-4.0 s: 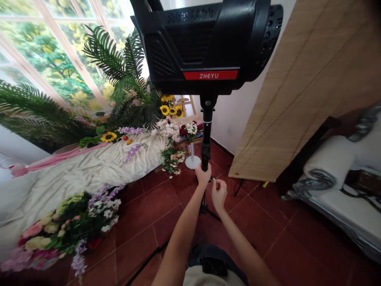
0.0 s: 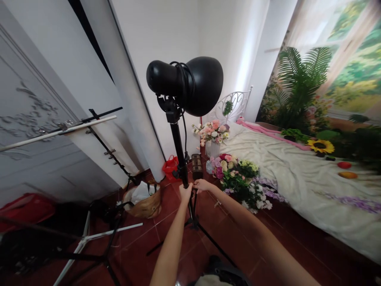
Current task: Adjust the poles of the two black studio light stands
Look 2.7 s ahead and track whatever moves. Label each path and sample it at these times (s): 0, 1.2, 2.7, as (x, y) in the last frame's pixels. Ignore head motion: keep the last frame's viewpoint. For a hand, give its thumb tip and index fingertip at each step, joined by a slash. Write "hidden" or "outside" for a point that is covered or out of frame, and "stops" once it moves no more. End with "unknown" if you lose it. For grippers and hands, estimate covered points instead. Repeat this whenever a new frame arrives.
right hand: (191, 185)/(195, 187) (196, 188)/(193, 186) (197, 193)/(195, 189)

